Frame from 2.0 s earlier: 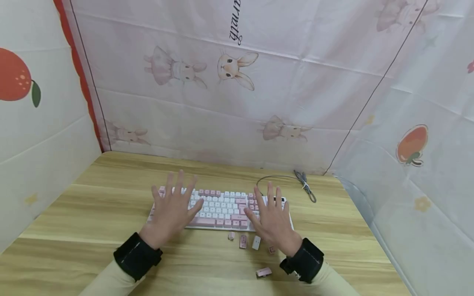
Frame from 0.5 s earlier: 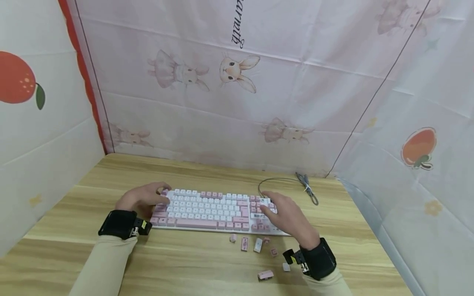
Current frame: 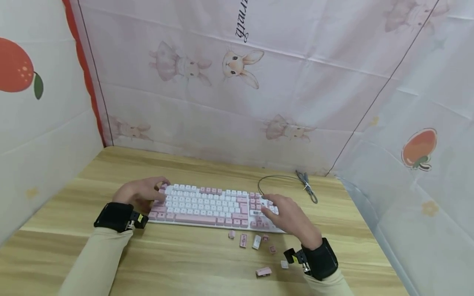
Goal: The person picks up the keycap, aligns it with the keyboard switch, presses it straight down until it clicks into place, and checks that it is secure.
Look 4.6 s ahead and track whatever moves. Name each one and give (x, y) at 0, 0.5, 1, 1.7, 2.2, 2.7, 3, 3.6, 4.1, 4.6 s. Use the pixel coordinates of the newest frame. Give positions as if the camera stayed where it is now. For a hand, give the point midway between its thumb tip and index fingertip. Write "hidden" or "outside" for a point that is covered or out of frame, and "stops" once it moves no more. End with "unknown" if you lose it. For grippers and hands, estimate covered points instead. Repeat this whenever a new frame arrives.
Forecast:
small pink keycap: (265, 238) (265, 238) (265, 238) (265, 238) (265, 238) (264, 228) (263, 222) (261, 210) (264, 208) (269, 207)
right hand: (259, 203) (260, 215) (261, 223) (260, 227) (258, 234) (258, 238) (256, 235) (253, 213) (253, 211) (255, 208)

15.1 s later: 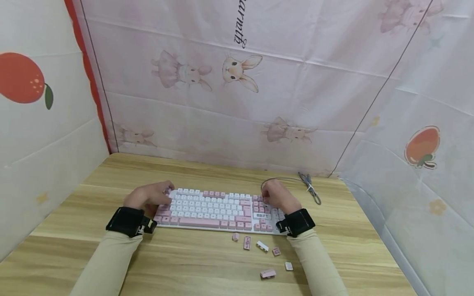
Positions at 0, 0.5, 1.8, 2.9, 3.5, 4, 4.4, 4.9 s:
right hand: (260, 199) (261, 199) (262, 199) (261, 207) (264, 214) (265, 222) (267, 232) (268, 239)

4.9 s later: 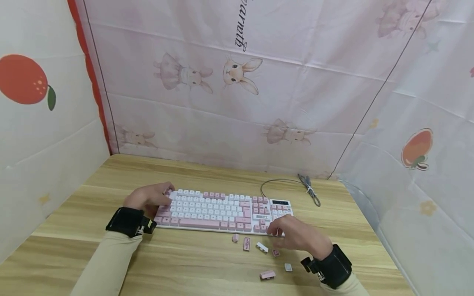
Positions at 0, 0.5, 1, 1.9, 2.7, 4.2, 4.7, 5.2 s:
square pink patterned keycap: (276, 252) (276, 252) (275, 251) (275, 246) (276, 244) (276, 237) stops

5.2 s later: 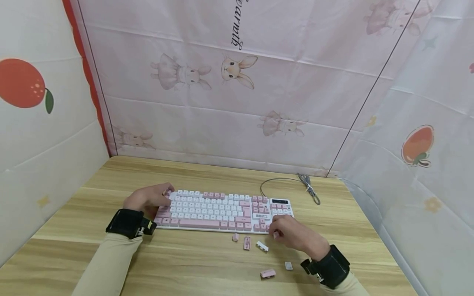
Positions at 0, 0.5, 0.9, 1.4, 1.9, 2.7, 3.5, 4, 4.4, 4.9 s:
square pink patterned keycap: (276, 235) (276, 235) (276, 234) (276, 233) (277, 230) (273, 226) (269, 222) (269, 220) (268, 218) (268, 217)
right hand: (268, 236) (269, 236) (268, 236) (268, 235) (269, 232) (267, 226) (263, 222) (263, 220) stops

